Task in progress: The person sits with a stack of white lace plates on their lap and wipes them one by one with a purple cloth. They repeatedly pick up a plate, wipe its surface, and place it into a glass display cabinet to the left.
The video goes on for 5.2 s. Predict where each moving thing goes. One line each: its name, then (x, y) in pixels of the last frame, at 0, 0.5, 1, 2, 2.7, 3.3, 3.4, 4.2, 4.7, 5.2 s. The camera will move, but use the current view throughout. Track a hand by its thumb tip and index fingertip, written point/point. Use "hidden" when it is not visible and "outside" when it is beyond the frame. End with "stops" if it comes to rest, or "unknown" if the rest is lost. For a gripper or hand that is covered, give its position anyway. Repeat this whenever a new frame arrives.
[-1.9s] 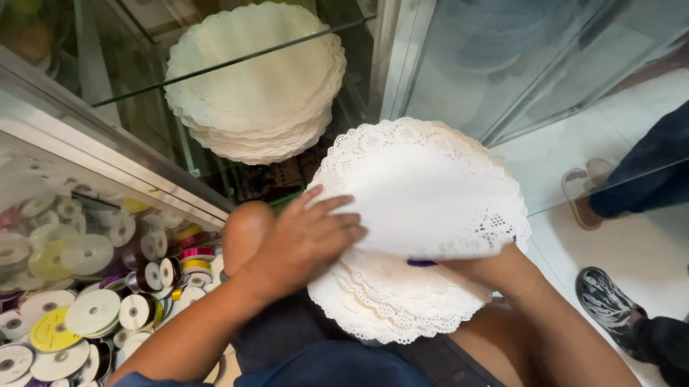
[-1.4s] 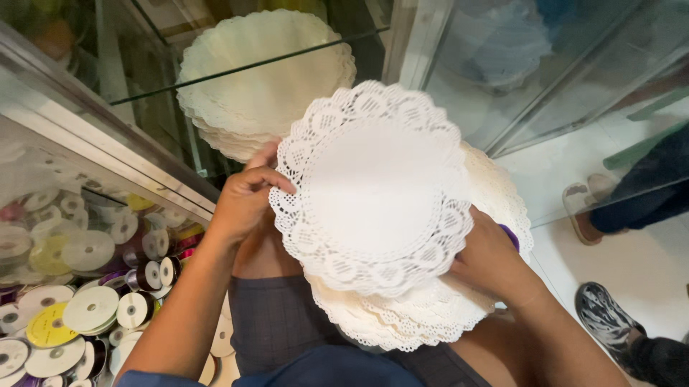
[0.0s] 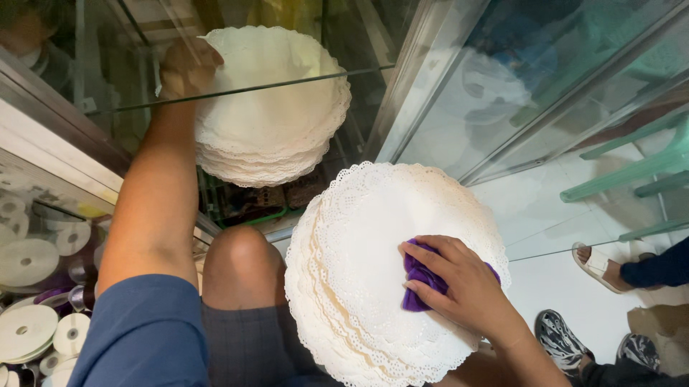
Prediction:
purple cloth: (433, 275) (436, 274) (429, 275) (387, 192) (369, 260) (390, 265) (349, 285) (466, 209) (401, 296) (505, 245)
white lace paper plate: (269, 92) (268, 91) (254, 94) stops
white lace paper plate: (409, 254) (409, 254) (409, 254) (402, 279) (407, 275) (411, 277) (410, 271) (414, 262) (408, 275) (414, 266)
left hand: (215, 43)/(227, 54) (211, 55)/(207, 61) (326, 204)/(320, 182) outside/(410, 330) outside/(414, 329) outside/(416, 327) outside/(416, 327) (361, 289)/(384, 268) (358, 266)/(363, 228) (363, 292)/(382, 264)
right hand: (411, 289)/(404, 252) (411, 290)/(405, 253) (415, 297)/(422, 247) (384, 210)/(378, 185) (377, 284)/(361, 260) (409, 285)/(385, 257) (351, 304)/(329, 283) (470, 233)/(465, 202) (389, 349)/(372, 344) (506, 271)/(495, 251)

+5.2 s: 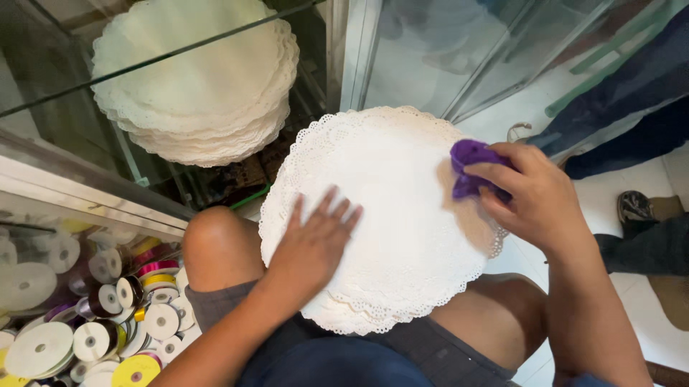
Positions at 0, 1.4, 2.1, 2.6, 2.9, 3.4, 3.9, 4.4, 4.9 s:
purple cloth: (477, 171) (382, 235) (399, 232) (395, 227) (428, 196) (434, 191) (435, 178) (439, 198) (440, 202)
left hand: (346, 246)/(360, 215) (344, 219)/(348, 185) (349, 219)/(353, 186) (342, 218)/(352, 186) (346, 219)/(351, 186) (349, 223)/(352, 186) stops
right hand: (482, 197)/(467, 179) (372, 264)/(350, 239) (391, 274)/(369, 264) (376, 268)/(354, 255) (400, 240)/(382, 224) (409, 237)/(395, 217) (416, 222)/(411, 202) (418, 256)/(408, 218) (420, 262)/(406, 222)

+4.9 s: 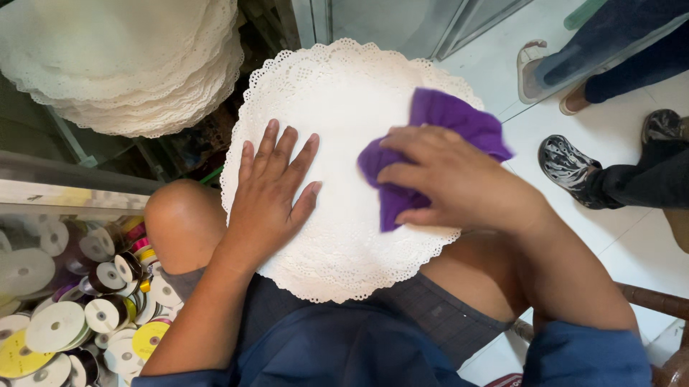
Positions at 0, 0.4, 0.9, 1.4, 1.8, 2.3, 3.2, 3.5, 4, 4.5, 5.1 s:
purple cloth: (424, 156) (422, 153) (411, 127) (402, 128) (305, 162) (326, 96) (368, 166) (362, 110) (284, 166) (272, 169) (298, 109)
left hand: (319, 192)/(317, 146) (320, 192)/(318, 146) (329, 203)/(331, 167) (387, 301)/(379, 230) (380, 313)/(378, 241) (388, 313)/(381, 235) (385, 295)/(381, 236) (385, 298)/(381, 235) stops
right hand: (403, 227)/(385, 184) (398, 227)/(381, 178) (403, 174)/(391, 148) (403, 159)/(394, 137) (294, 217)/(270, 199) (315, 143)/(294, 111) (383, 216)/(348, 172) (366, 151)/(347, 122) (301, 196)/(270, 176) (291, 194)/(266, 185) (297, 145)/(286, 127)

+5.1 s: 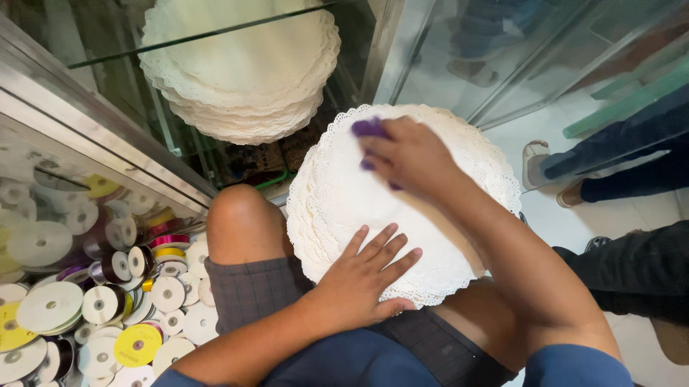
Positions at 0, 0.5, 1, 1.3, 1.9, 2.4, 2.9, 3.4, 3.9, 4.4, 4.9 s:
purple cloth: (374, 144) (401, 176) (380, 201) (357, 218) (360, 229) (385, 235) (412, 209) (445, 183) (444, 180) (367, 155) (345, 167)
left hand: (416, 313)/(420, 257) (375, 214)/(379, 194) (352, 179)/(371, 168) (349, 179)/(369, 167) (351, 182)/(369, 169) (354, 192)/(368, 173) (353, 192)/(368, 172) (353, 193)/(366, 173) (415, 293)/(426, 244) (413, 294)/(421, 243) (411, 295)/(418, 242)
right hand: (365, 171)/(359, 155) (398, 197)/(388, 164) (380, 233)/(367, 213) (363, 245)/(349, 227) (365, 254)/(349, 232) (389, 263)/(374, 239) (411, 242)/(400, 214) (435, 204)/(432, 182) (437, 198)/(432, 175) (367, 178)/(359, 157) (349, 185)/(339, 166)

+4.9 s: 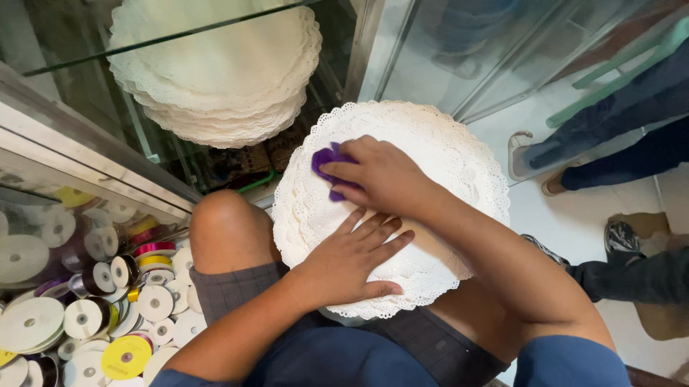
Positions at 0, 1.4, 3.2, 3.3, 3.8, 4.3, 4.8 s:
purple cloth: (334, 169) (503, 172) (483, 174) (481, 176) (484, 177) (477, 174) (446, 178)
white lace paper plate: (398, 204) (398, 181) (230, 34) (232, 39) (232, 39) (224, 37) (222, 45)
left hand: (405, 297)/(410, 243) (373, 251)/(390, 246) (148, 5)/(148, 27) (147, 29)/(144, 25) (152, 7)/(148, 38) (188, 9)/outside (388, 280)/(392, 259)
right hand: (339, 187)/(327, 168) (520, 161)/(521, 139) (489, 175)/(493, 151) (487, 176)/(491, 153) (485, 181)/(488, 157) (473, 184)/(474, 160) (443, 195)/(438, 173)

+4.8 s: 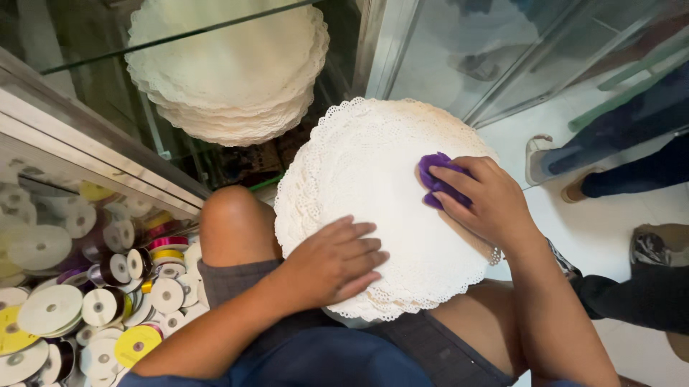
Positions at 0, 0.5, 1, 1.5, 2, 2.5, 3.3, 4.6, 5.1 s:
purple cloth: (444, 181) (385, 175) (373, 163) (362, 201) (378, 211) (409, 199) (389, 237) (352, 187) (428, 195)
left hand: (380, 283)/(386, 262) (377, 292)/(384, 270) (376, 295)/(381, 270) (328, 211)/(332, 197) (333, 211)/(329, 207) (375, 262)/(362, 191) (348, 205)/(354, 170) (355, 274)/(394, 254) (373, 250)/(365, 193)
right hand: (440, 198)/(436, 176) (381, 206)/(373, 185) (367, 193)/(358, 173) (365, 222)/(349, 206) (380, 242)/(364, 226) (403, 229)/(389, 205) (382, 265)/(364, 243) (344, 213)/(333, 189) (421, 214)/(411, 195)

